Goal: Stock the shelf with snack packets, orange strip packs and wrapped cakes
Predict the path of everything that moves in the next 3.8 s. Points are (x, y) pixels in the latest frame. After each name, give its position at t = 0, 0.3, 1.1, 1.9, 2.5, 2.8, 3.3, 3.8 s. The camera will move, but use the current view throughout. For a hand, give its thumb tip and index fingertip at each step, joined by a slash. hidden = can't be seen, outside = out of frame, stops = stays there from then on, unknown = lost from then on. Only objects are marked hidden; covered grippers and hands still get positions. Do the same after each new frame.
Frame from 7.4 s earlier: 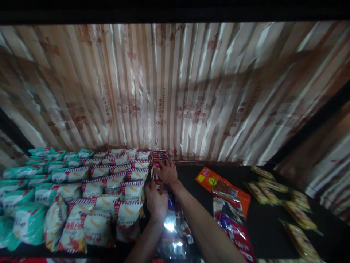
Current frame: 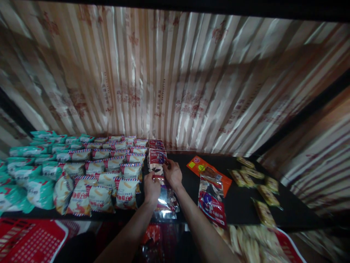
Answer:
red and silver snack packet: (160, 171) (159, 170) (158, 168) (159, 166) stops
left hand: (154, 179)/(154, 172) (155, 180)/(154, 173) (156, 184)/(153, 172) (164, 164)/(165, 158) (159, 159)/(160, 157) (160, 158)/(160, 155) (160, 158)/(156, 154) (164, 174)/(165, 168)
right hand: (166, 165)/(166, 161) (165, 165)/(166, 160) (153, 165)/(157, 157) (160, 165)/(158, 158) (157, 169)/(157, 156) (158, 168)/(158, 156) (160, 167)/(160, 156) (162, 178)/(159, 168)

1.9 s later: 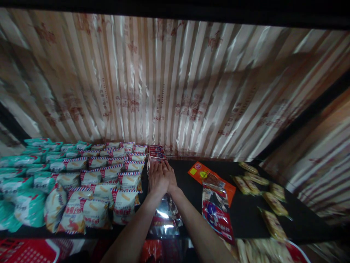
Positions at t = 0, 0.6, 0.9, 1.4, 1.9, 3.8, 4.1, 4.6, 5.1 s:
left hand: (164, 171)/(164, 165) (159, 165)/(160, 164) (159, 165)/(160, 161) (159, 165)/(156, 160) (164, 183)/(165, 176) outside outside outside/(132, 243) outside/(138, 254)
right hand: (160, 173)/(157, 164) (157, 177)/(156, 163) (158, 175)/(158, 163) (160, 175)/(159, 163) (163, 187)/(159, 177) outside outside outside outside

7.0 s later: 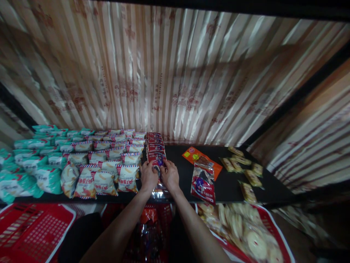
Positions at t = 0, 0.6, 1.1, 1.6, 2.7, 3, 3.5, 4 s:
left hand: (153, 169)/(152, 162) (155, 170)/(152, 162) (157, 170)/(153, 162) (158, 170)/(153, 161) (167, 149)/(162, 144) (166, 149)/(161, 144) stops
right hand: (163, 167)/(163, 160) (161, 168)/(163, 162) (162, 166)/(164, 159) (162, 165)/(166, 156) (174, 150)/(168, 148) (173, 148)/(165, 148) stops

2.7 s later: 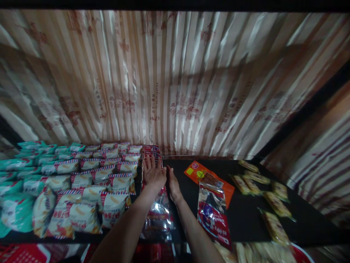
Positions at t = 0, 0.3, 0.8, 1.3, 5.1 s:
red and silver snack packet: (156, 190) (157, 192) (157, 195) (156, 195) (149, 195)
left hand: (164, 167)/(159, 159) (163, 166)/(158, 159) (163, 169)/(158, 160) (162, 169)/(157, 160) outside
right hand: (172, 168)/(166, 165) (171, 166)/(163, 164) (170, 165)/(161, 165) (168, 165)/(160, 165) outside

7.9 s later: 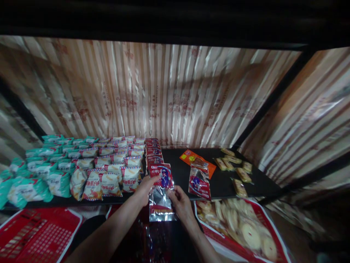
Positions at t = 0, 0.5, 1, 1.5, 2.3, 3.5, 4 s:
red and silver snack packet: (161, 191) (160, 161) (155, 150) (154, 148) stops
left hand: (161, 177)/(161, 180) (157, 159)/(157, 156) (157, 148)/(156, 149) (156, 147)/(156, 148) (156, 144)/(156, 147) (148, 220)/(153, 210) (139, 245)/(145, 240)
right hand: (169, 190)/(169, 194) (165, 157)/(165, 156) (161, 148)/(158, 148) (158, 145)/(157, 146) (157, 144)/(156, 145) (153, 203)/(149, 199) (145, 231)/(141, 229)

